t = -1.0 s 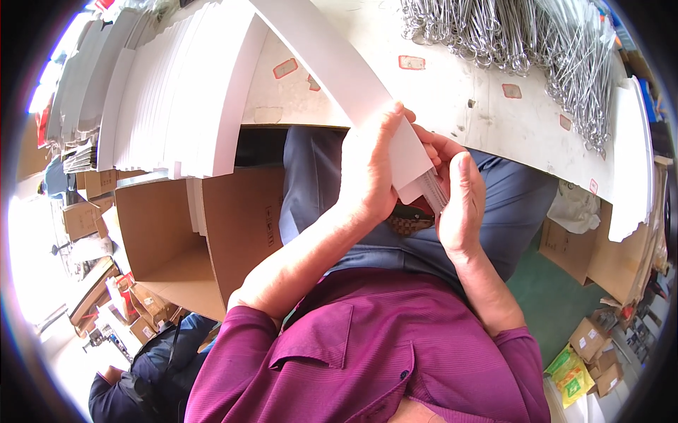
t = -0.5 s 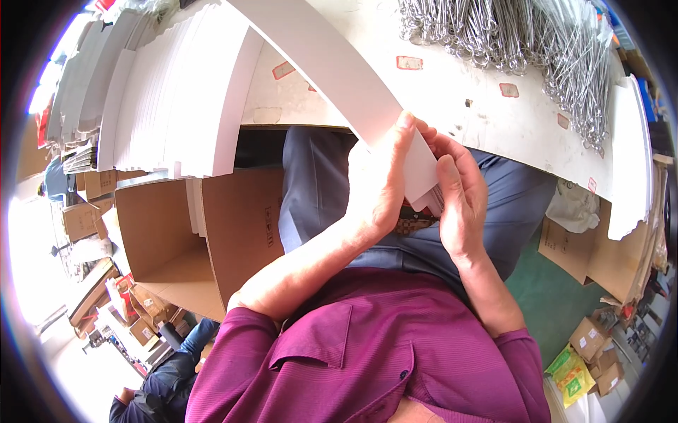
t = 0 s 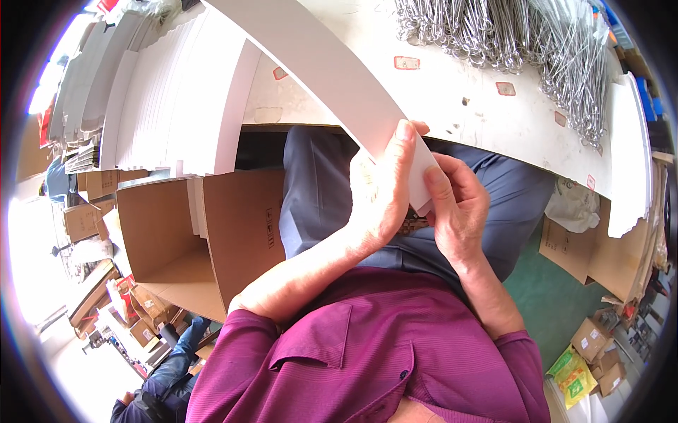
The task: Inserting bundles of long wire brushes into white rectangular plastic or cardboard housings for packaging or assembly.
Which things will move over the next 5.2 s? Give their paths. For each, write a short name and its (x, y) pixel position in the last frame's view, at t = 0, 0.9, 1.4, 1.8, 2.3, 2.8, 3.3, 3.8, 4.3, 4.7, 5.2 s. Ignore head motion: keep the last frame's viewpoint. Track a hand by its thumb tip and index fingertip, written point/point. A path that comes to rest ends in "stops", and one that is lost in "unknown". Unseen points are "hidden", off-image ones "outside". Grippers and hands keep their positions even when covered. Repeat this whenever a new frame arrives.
long white cardboard box: (334, 85) (330, 168) (315, 227) (410, 213) (415, 214) (419, 212) (414, 214) (410, 205) (411, 208) (404, 211) (405, 209)
bundle of looped metal wires: hidden hidden (463, 201) (457, 184) (453, 185) (452, 181) (437, 186) (430, 180) (431, 186) hidden hidden
left hand: (402, 123)/(419, 132) (427, 241)/(447, 183) (406, 235)/(424, 191) (409, 229)/(404, 193) (418, 233)/(409, 199) (423, 231)/(409, 203) (420, 228)/(410, 195) (411, 222)/(405, 180) (408, 222)/(405, 181) (409, 224)/(402, 180) (418, 227)/(416, 176)
right hand: (431, 169)/(421, 157) (456, 203)/(456, 196) (435, 200)/(436, 192) (438, 180)/(439, 165) (432, 178)/(435, 160) (432, 178)/(436, 156) (421, 189)/(422, 162) (443, 181)/(437, 179) (441, 181)/(443, 177) (431, 203)/(423, 193) (436, 206)/(425, 192)

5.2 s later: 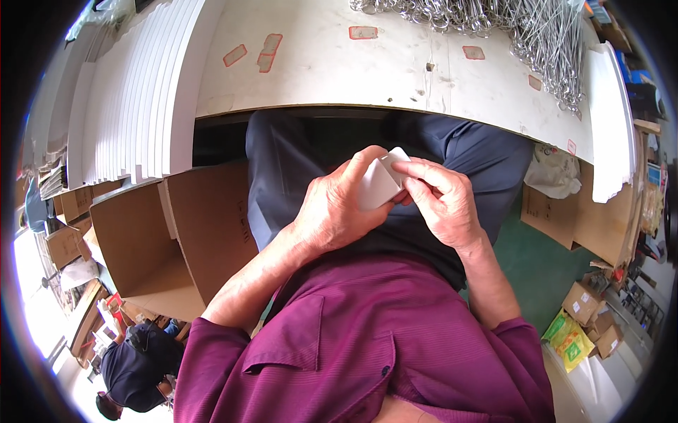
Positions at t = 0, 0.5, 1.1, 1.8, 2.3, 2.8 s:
left hand: (391, 204)/(383, 151) (387, 206)/(382, 169) (382, 207)/(373, 172) (381, 210)/(373, 179) (381, 206)/(369, 169) (377, 205)/(365, 167)
right hand: (408, 181)/(395, 167) (396, 185)/(395, 169) (382, 185)/(387, 182) (391, 181)/(393, 185) (383, 187)/(383, 172) (372, 199)/(375, 164)

